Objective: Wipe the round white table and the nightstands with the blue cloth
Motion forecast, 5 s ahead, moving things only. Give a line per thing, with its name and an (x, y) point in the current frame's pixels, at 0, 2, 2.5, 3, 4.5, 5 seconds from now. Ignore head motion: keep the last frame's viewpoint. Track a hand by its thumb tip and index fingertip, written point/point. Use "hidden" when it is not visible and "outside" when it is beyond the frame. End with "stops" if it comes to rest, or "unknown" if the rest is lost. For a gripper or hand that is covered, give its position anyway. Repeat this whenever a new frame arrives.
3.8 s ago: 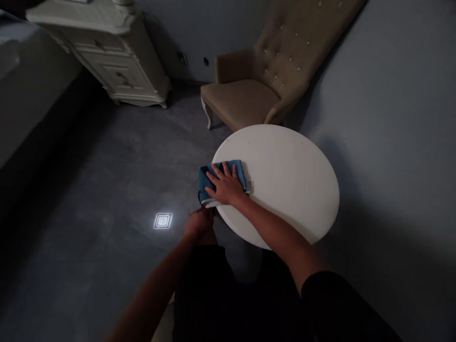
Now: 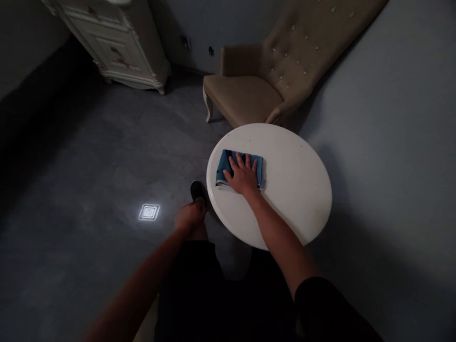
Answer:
folded blue cloth: (240, 170) (285, 174) (262, 198) (277, 167) (302, 168) (268, 227)
right hand: (224, 171)/(230, 158) (271, 170)/(277, 160) (246, 200)/(251, 184) (264, 164)/(269, 154) (292, 162)/(298, 155) (251, 229)/(255, 210)

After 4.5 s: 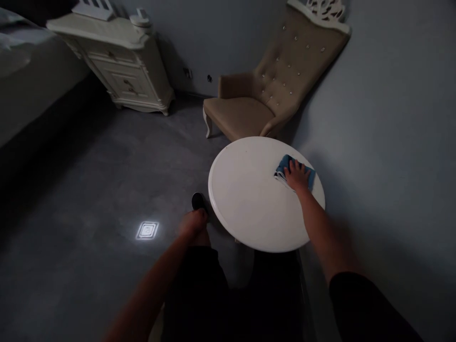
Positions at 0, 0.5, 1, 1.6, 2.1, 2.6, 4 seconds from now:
folded blue cloth: (295, 173) (267, 228) (228, 164) (299, 158) (296, 228) (214, 191) (314, 199)
right hand: (285, 168)/(290, 161) (251, 231)/(254, 213) (214, 165)/(218, 154) (290, 152)/(295, 148) (282, 230)/(284, 214) (196, 200)/(198, 187) (314, 201)/(322, 193)

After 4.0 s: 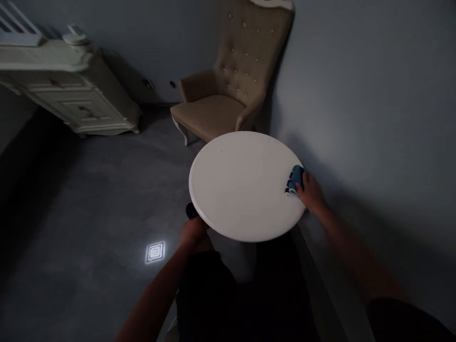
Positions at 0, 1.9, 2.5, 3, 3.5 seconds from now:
folded blue cloth: (296, 181) (250, 217) (260, 187) (271, 221) (261, 231)
right hand: (296, 183)/(303, 173) (234, 224)/(235, 205) (246, 189)/(248, 176) (256, 224)/(258, 207) (245, 238)/(246, 218)

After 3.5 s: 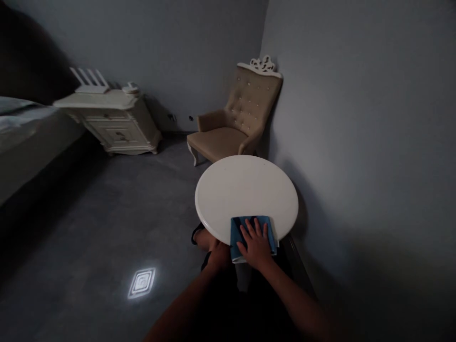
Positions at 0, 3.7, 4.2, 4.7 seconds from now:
folded blue cloth: (253, 237) (260, 184) (258, 160) (258, 209)
left hand: (232, 252)/(237, 245) (210, 231)/(209, 230) (206, 229)/(206, 230) unknown
right hand: (239, 242)/(241, 226) (249, 183)/(252, 175) (249, 158)/(254, 154) (245, 213)/(247, 198)

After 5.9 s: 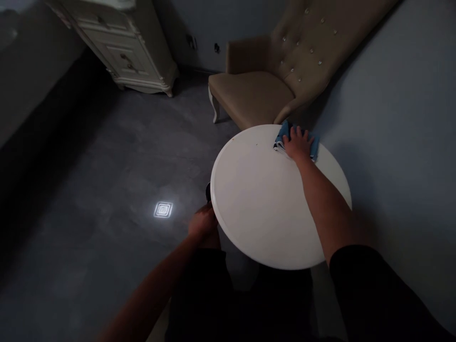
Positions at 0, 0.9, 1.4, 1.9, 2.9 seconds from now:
folded blue cloth: (296, 141) (277, 210) (284, 135) (271, 197) (273, 136)
right hand: (284, 135)/(292, 128) (260, 209)/(265, 191) (274, 126)/(283, 122) (253, 197)/(260, 179) (261, 126)/(270, 129)

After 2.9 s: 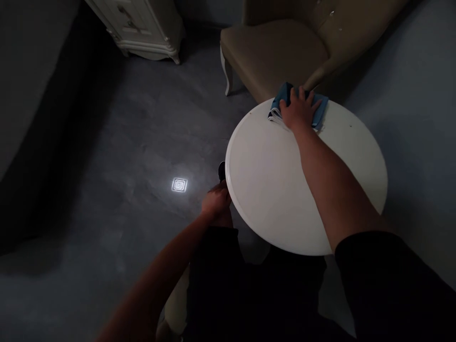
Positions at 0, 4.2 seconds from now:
folded blue cloth: (299, 107) (354, 221)
right hand: (287, 94)/(295, 98) (347, 228)/(351, 206)

